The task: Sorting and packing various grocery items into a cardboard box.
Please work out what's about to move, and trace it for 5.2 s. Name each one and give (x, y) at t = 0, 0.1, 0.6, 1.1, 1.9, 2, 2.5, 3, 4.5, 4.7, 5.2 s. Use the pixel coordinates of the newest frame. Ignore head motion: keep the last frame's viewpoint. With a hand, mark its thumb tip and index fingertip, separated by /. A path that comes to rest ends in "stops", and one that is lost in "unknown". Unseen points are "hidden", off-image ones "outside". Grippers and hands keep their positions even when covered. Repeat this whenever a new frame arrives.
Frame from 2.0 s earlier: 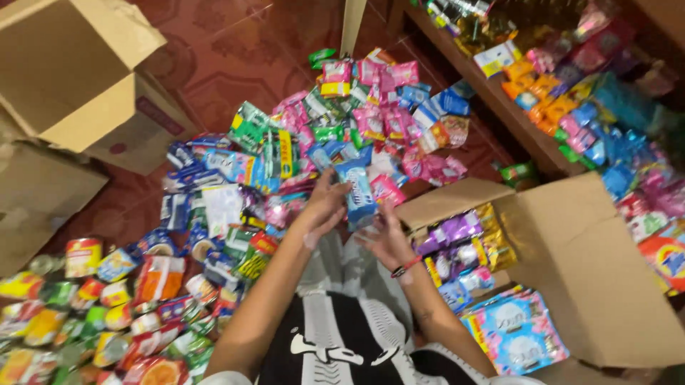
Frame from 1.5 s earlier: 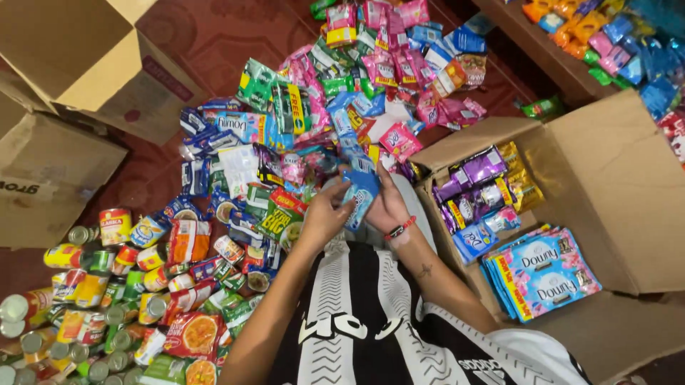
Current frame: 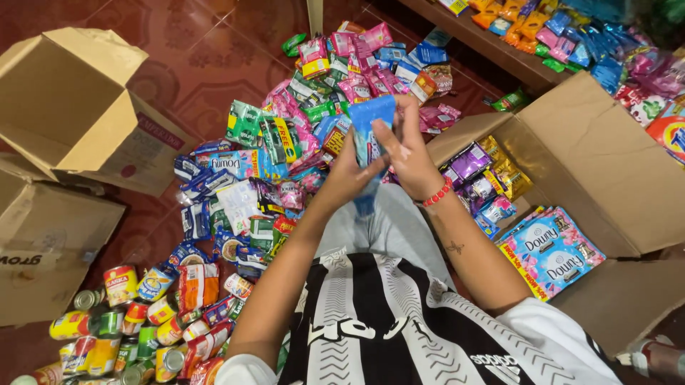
blue Bioderm soap sachet strip: (371, 139) (361, 132) (302, 155) (351, 180) (386, 193) (400, 203) (454, 254) (505, 287) (550, 239) (560, 218) (576, 220)
left hand: (388, 163)/(371, 121) (377, 148)/(362, 116) (264, 117)/(291, 116) (331, 145)/(352, 155) (371, 189)/(374, 161) (376, 191)/(391, 178) (453, 232)/(455, 229) (507, 270)/(503, 260) (580, 270)/(591, 231) (592, 247)/(603, 204) (656, 237)/(652, 192)
right hand: (379, 123)/(384, 106) (381, 118)/(383, 92) (371, 200)/(369, 196) (384, 156)/(379, 154) (382, 200)/(396, 178) (405, 210)/(413, 188) (443, 261)/(485, 238) (521, 292)/(538, 282) (519, 259)/(550, 222) (533, 242)/(545, 209) (489, 261)/(533, 220)

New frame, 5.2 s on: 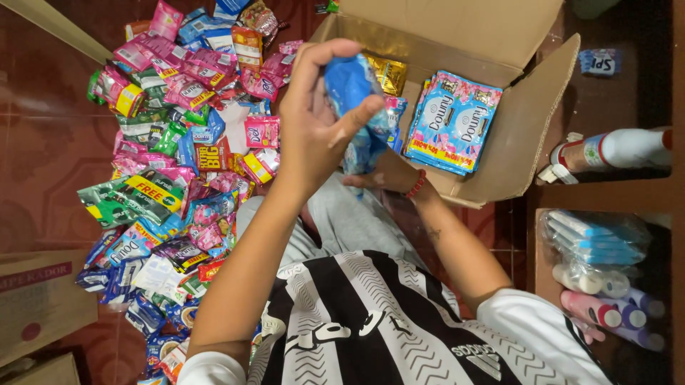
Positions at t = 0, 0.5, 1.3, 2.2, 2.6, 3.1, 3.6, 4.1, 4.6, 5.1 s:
blue Bioderm soap sachet strip: (355, 110) (354, 132) (393, 162) (419, 175) (449, 133) (423, 115) (428, 93) (436, 83) (434, 89) (408, 118)
left hand: (382, 103)/(351, 59) (280, 144)/(274, 118) (370, 153)/(384, 126) (400, 155)/(398, 146) (419, 148)/(418, 136) (413, 148)/(409, 133) (415, 144)/(404, 139) (416, 143)/(413, 127) (411, 135)/(409, 125) (299, 167)/(301, 155)
right hand: (344, 184)/(350, 121) (405, 142)/(423, 95) (433, 172)/(432, 133) (429, 147)/(416, 140) (465, 107)/(463, 104) (431, 79)/(440, 100) (428, 80)/(442, 71) (422, 98)/(426, 68) (422, 106)/(417, 71) (328, 131)/(315, 117)

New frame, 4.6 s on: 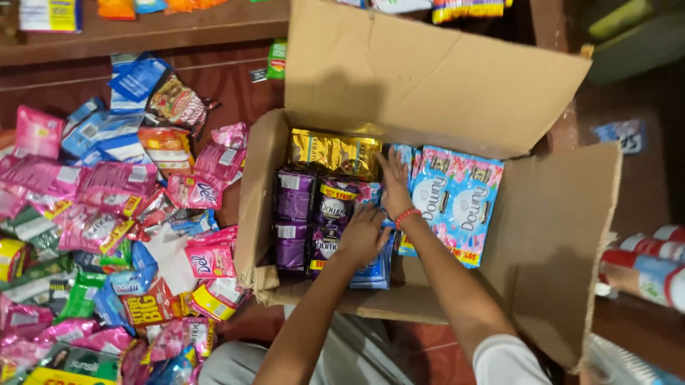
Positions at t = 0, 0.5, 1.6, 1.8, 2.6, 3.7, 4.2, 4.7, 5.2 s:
blue Bioderm soap sachet strip: (400, 163) (373, 212) stops
blue Bioderm soap sachet strip: (126, 283) (126, 283) (143, 357) outside outside outside outside outside outside
left hand: (388, 228)/(383, 214) (265, 314)/(264, 299) (176, 383)/(167, 370) outside outside outside/(217, 363) outside/(247, 374) outside outside
right hand: (392, 186)/(379, 152) (292, 268)/(272, 254) (190, 324)/(165, 321) (168, 368)/(132, 376) (176, 367)/(166, 339) outside (249, 377)/outside outside/(236, 376) (273, 369)/(242, 353)

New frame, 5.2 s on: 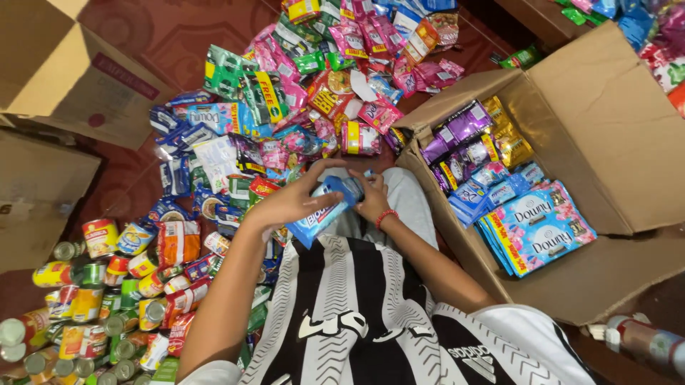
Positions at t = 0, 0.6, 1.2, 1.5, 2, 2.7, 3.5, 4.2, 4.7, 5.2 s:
blue Bioderm soap sachet strip: (326, 207) (363, 160) (367, 178) (364, 197) (382, 193) (388, 191) (408, 190) (436, 209) (422, 196) (406, 198)
left hand: (341, 199)/(344, 167) (342, 194)/(338, 163) (352, 153)/(370, 166) (355, 169)/(371, 179) (350, 156)/(377, 157) (371, 181)/(388, 182) (417, 194)/(401, 170) (383, 184)/(399, 158) (401, 177)/(403, 177) (421, 198)/(405, 167)
right hand: (350, 204)/(353, 172) (403, 122)/(395, 89) (370, 177)/(359, 151) (364, 211)/(357, 180) (401, 215)/(406, 203) (413, 163)/(416, 145) (430, 186)/(428, 156) (461, 200)/(440, 167) (440, 187)/(447, 160) (432, 184)/(435, 154)

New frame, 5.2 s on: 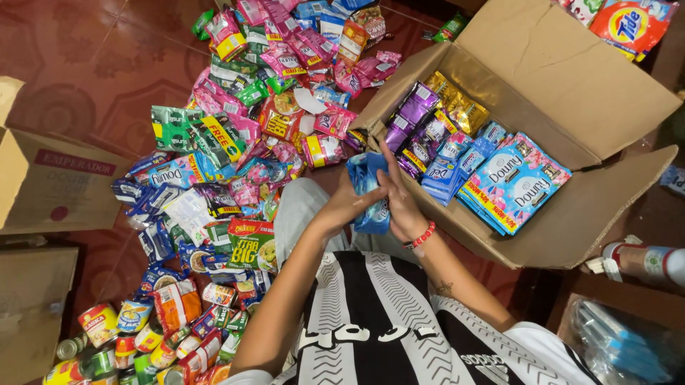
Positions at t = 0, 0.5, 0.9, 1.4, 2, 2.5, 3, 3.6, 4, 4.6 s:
blue Bioderm soap sachet strip: (369, 192) (408, 208) (473, 227) (540, 211) (510, 219) (512, 223) (501, 243) (511, 227) stops
blue Del sachet stack: (441, 179) (441, 179) (441, 179) (456, 178) (465, 189) (465, 187) (471, 192) (456, 192) stops
left hand: (384, 188)/(364, 162) (405, 193)/(407, 194) (463, 230)/(455, 209) (466, 211)/(472, 212) (454, 215)/(454, 216) (454, 213)/(456, 215) (451, 194)/(471, 190) (436, 207)/(448, 204) (436, 178)/(445, 174) (440, 179)/(451, 170)
right hand: (385, 171)/(383, 142) (415, 192)/(415, 182) (472, 235)/(460, 223) (554, 228)/(528, 213) (487, 230)/(481, 212) (471, 227)/(461, 209) (485, 249)/(484, 249) (451, 186)/(477, 201) (445, 185)/(474, 191) (444, 187)/(471, 181)

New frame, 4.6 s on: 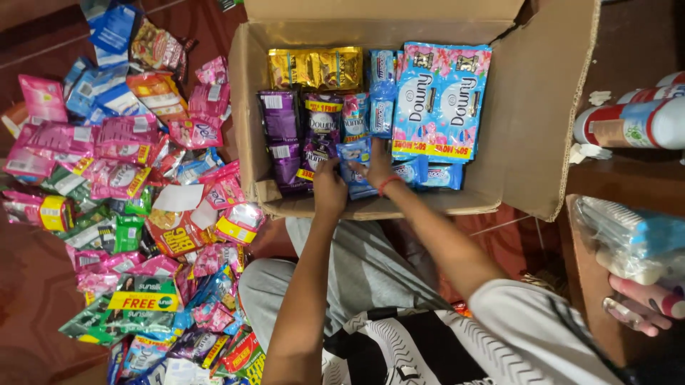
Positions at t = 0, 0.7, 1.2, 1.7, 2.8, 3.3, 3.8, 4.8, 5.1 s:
blue Bioderm soap sachet strip: (428, 173) (428, 173) (436, 177) (446, 172) (442, 173) (442, 181) (443, 196) stops
blue Del sachet stack: (356, 167) (354, 162) (366, 170) (372, 166) (356, 157) (359, 158) (329, 223) stops
pink and yellow sachet bundle: (240, 222) (240, 222) (240, 222) (240, 222) (240, 222) (240, 222) (240, 222) (242, 245) (221, 272)
left hand: (335, 175)/(337, 158) (350, 185)/(357, 169) (352, 188)/(359, 166) (360, 184)/(365, 176) (373, 179)/(369, 174) (385, 190)/(390, 175) (255, 279)/(247, 262) (243, 284)/(232, 273) (217, 285)/(207, 275)
right hand: (348, 166)/(369, 136) (354, 170)/(374, 143) (397, 177)/(393, 167) (453, 181)/(445, 175) (432, 186)/(424, 176) (417, 185)/(411, 178) (330, 203)/(331, 199) (244, 264)/(230, 240) (223, 299)/(207, 265)

